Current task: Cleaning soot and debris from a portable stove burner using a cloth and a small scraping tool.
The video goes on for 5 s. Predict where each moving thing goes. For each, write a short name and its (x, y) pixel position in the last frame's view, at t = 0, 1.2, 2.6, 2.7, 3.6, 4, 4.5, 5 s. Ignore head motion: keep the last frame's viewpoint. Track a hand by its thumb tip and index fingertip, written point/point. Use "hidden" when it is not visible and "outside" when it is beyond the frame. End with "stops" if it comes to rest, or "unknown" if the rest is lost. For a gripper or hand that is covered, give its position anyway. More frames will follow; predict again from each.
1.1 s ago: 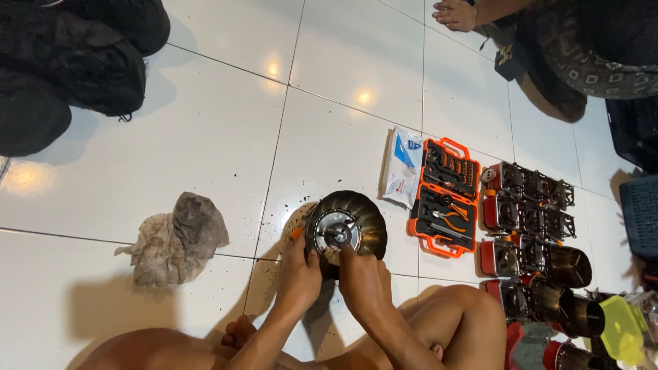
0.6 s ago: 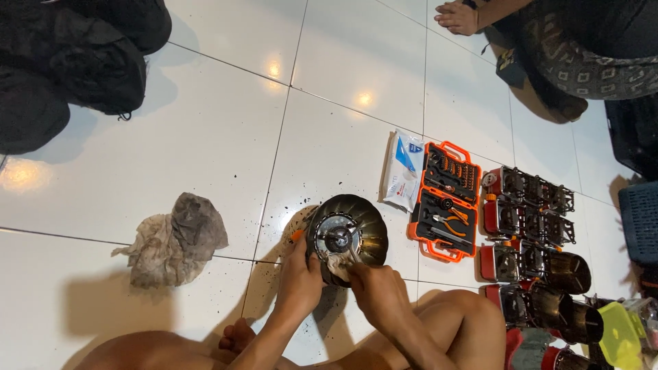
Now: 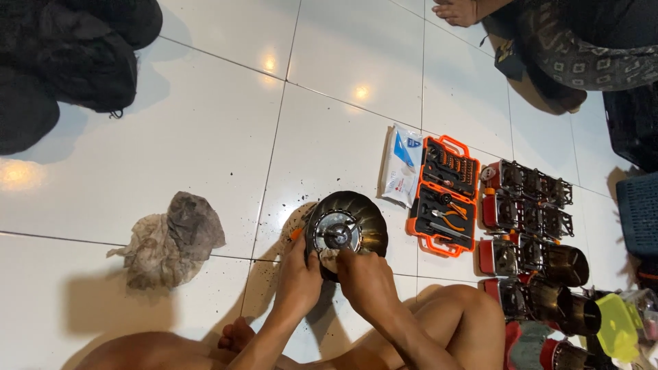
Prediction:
small soiled cloth wad: (330, 259) (341, 264) (339, 261) (332, 259) (333, 258) (347, 260) (339, 260) (334, 258)
right hand: (346, 266)/(347, 269) (353, 272)/(352, 270) (351, 268)/(349, 268) (345, 267)/(344, 267) (346, 265)/(343, 264) (358, 268)/(361, 273) (349, 267)/(350, 270) (346, 265)/(343, 265)

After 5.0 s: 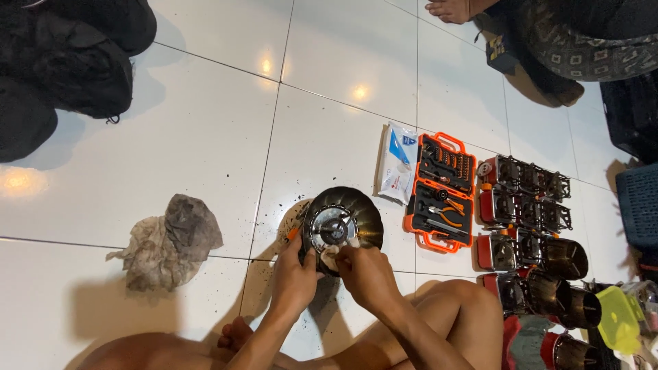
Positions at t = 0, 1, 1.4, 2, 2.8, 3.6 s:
small soiled cloth wad: (332, 256) (350, 254) (350, 250) stops
right hand: (345, 262)/(341, 263) (362, 275)/(349, 260) (349, 268)/(350, 263) stops

